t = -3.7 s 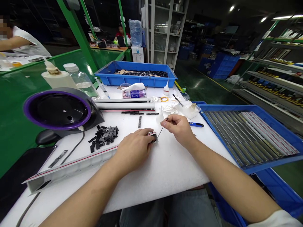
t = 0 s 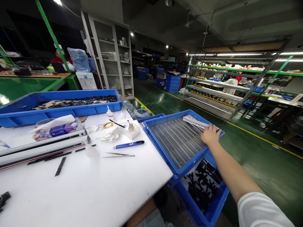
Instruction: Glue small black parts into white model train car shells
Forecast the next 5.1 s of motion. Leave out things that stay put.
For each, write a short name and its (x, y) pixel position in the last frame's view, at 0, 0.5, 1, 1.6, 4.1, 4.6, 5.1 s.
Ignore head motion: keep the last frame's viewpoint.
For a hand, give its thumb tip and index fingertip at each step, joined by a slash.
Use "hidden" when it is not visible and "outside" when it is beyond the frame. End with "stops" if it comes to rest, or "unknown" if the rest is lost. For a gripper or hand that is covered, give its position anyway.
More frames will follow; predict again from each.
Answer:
white model train car shell with red stripe: (199, 124) (182, 128) (70, 205) (74, 202) (66, 207) stops
small black plastic strip: (61, 166) (61, 166) (61, 166) (56, 170) hidden outside hidden
right hand: (203, 133)/(208, 127) (199, 151)/(203, 135) (108, 188)/(104, 185) (104, 200)/(100, 188) unknown

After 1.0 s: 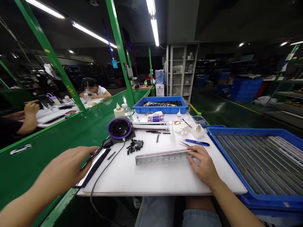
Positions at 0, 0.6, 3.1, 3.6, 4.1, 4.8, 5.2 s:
white model train car shell with red stripe: (163, 156) (164, 157) (161, 157) (161, 157) (161, 156) (140, 165) (139, 165)
small black plastic strip: (158, 138) (157, 136) hidden (192, 201) hidden hidden hidden
left hand: (104, 155)/(105, 150) (160, 136)/(158, 134) unknown
right hand: (189, 157)/(186, 154) (184, 164)/(182, 155) unknown

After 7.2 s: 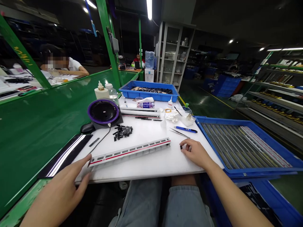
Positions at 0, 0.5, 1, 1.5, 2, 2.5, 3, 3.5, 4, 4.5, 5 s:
white model train car shell with red stripe: (130, 153) (131, 153) (128, 152) (128, 151) (134, 150) (138, 149) (137, 147) (130, 141) stops
small white glue bottle: (163, 123) (163, 123) (163, 123) (163, 123) (163, 123) (165, 121) (179, 114) (181, 117) (174, 122) stops
left hand: (92, 171)/(93, 154) (98, 171)/(100, 155) (99, 170)/(93, 150) (97, 171)/(92, 154) (97, 170)/(103, 163) (109, 171)/(113, 161) (166, 146)/(167, 145) (160, 136)/(160, 136) stops
right hand: (183, 150)/(180, 147) (184, 152)/(178, 152) (117, 167)/(109, 168) (106, 175)/(98, 171) (176, 128)/(176, 123) (164, 123)/(163, 120) (180, 111)/(179, 108) (181, 110)/(177, 117) (169, 118)/(169, 125) stops

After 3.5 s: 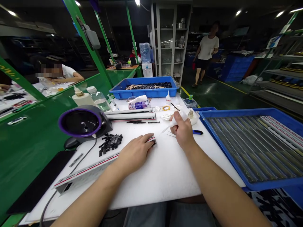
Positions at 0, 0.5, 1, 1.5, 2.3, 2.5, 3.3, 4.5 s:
small white glue bottle: (177, 120) (169, 128) (168, 128) (167, 129) (168, 127) (168, 127) (182, 119) (159, 126)
right hand: (175, 112)/(172, 121) (160, 124)/(162, 132) (160, 124)/(162, 132) (160, 125)/(161, 133) (161, 124)/(163, 132) (161, 123)/(163, 132) (184, 108)/(176, 119) (173, 120)/(173, 113)

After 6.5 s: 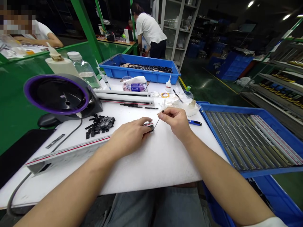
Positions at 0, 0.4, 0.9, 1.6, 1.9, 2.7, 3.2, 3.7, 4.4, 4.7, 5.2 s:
white model train car shell with red stripe: (91, 148) (91, 148) (91, 148) (91, 148) (91, 149) (92, 147) (98, 145) (104, 145) (116, 138) (121, 139) (133, 139)
small white glue bottle: (160, 110) (160, 110) (160, 110) (160, 110) (160, 110) (160, 110) hidden hidden (163, 112) (155, 98) (97, 105)
thin metal needle tool: (158, 120) (157, 120) (157, 120) (215, 90) (210, 91) (174, 104) hidden hidden hidden hidden hidden
left hand: (151, 133)/(153, 132) (151, 133)/(152, 133) (151, 133)/(152, 133) (150, 132)/(152, 133) (151, 132)/(152, 133) (151, 130)/(152, 130) (148, 133)/(147, 134) (56, 185)/(62, 168) (73, 161)/(72, 154) (79, 163)/(79, 156) (93, 153)/(92, 151)
right hand: (158, 115)/(161, 118) (156, 115)/(160, 118) (155, 116)/(159, 119) (209, 90)/(210, 94) (208, 90)/(206, 93) (179, 106)/(176, 107) (152, 134)/(147, 120) (156, 133)/(151, 128) (163, 110)/(165, 105) (152, 101)/(150, 93) (97, 106)/(100, 104)

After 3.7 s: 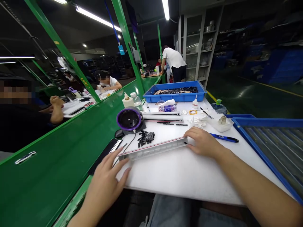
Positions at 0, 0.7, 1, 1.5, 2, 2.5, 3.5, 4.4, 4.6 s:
white model train car shell with red stripe: (154, 149) (158, 146) (162, 147) (171, 147) (172, 149) (173, 149) stops
small white glue bottle: hidden (195, 125) (186, 115) (146, 123) (136, 141) (137, 141) stops
left hand: (132, 168)/(134, 159) (137, 158)/(134, 153) (140, 159)/(138, 155) (146, 154)/(145, 153) stops
right hand: (189, 144)/(185, 139) (194, 124)/(195, 120) (185, 118)/(183, 112) (156, 123)/(155, 122) (139, 142)/(143, 147) (138, 141)/(144, 148) (137, 140)/(146, 150) (138, 140)/(148, 149) (138, 139)/(149, 149)

